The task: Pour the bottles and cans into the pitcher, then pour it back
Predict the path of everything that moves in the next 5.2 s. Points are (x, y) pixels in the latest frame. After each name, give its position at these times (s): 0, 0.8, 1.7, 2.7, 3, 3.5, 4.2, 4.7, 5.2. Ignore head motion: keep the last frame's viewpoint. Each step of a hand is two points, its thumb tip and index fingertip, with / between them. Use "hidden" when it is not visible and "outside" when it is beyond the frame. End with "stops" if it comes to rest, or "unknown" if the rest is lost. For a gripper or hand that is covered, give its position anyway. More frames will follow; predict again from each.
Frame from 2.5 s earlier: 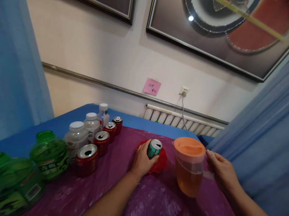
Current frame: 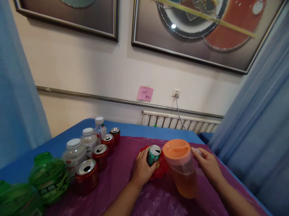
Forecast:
clear pitcher with orange lid: (182, 167) (184, 166) (188, 166) (182, 164) (182, 165) stops
left hand: (154, 162)/(152, 147) (155, 161)/(153, 147) (158, 163)/(154, 148) (159, 165)/(155, 151) (159, 165)/(156, 151) (159, 164)/(156, 150) (159, 166)/(156, 150) stops
right hand: (191, 149)/(198, 160) (192, 145)/(201, 157) (189, 142)/(201, 151) (189, 144)/(198, 154) (187, 144)/(197, 154) stops

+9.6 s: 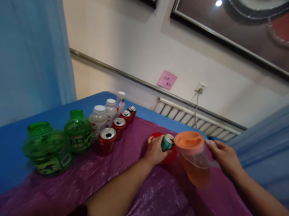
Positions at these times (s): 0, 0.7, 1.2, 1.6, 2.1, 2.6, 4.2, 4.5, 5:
clear pitcher with orange lid: (194, 158) (193, 158) (194, 159) (194, 159) (194, 159) (194, 159) (202, 163) stops
right hand: (205, 140)/(213, 152) (204, 141)/(213, 153) (205, 141)/(214, 153) (205, 141)/(214, 153) (205, 141)/(214, 153) (205, 141)/(213, 153) (225, 156)/(228, 165) unknown

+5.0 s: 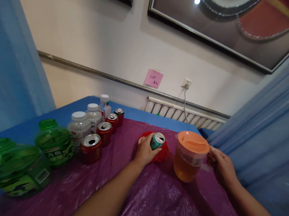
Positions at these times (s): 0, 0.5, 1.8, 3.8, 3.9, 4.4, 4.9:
clear pitcher with orange lid: (190, 156) hidden (181, 154) (182, 149) (183, 150) (189, 152) (189, 152)

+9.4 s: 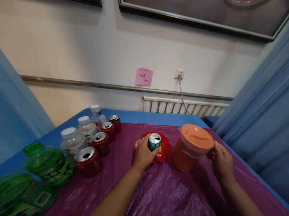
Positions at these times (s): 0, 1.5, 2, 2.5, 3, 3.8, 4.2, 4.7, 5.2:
clear pitcher with orange lid: (191, 148) (186, 145) (184, 150) (183, 152) (183, 152) (181, 150) (182, 143) (185, 141) (187, 141)
right hand: (215, 143)/(214, 154) (202, 130)/(207, 141) (191, 131)/(201, 141) (188, 133)/(199, 141) (187, 132)/(198, 141) (186, 131)/(197, 140) (195, 127)/(201, 137) (205, 131)/(207, 142) (209, 135)/(206, 143)

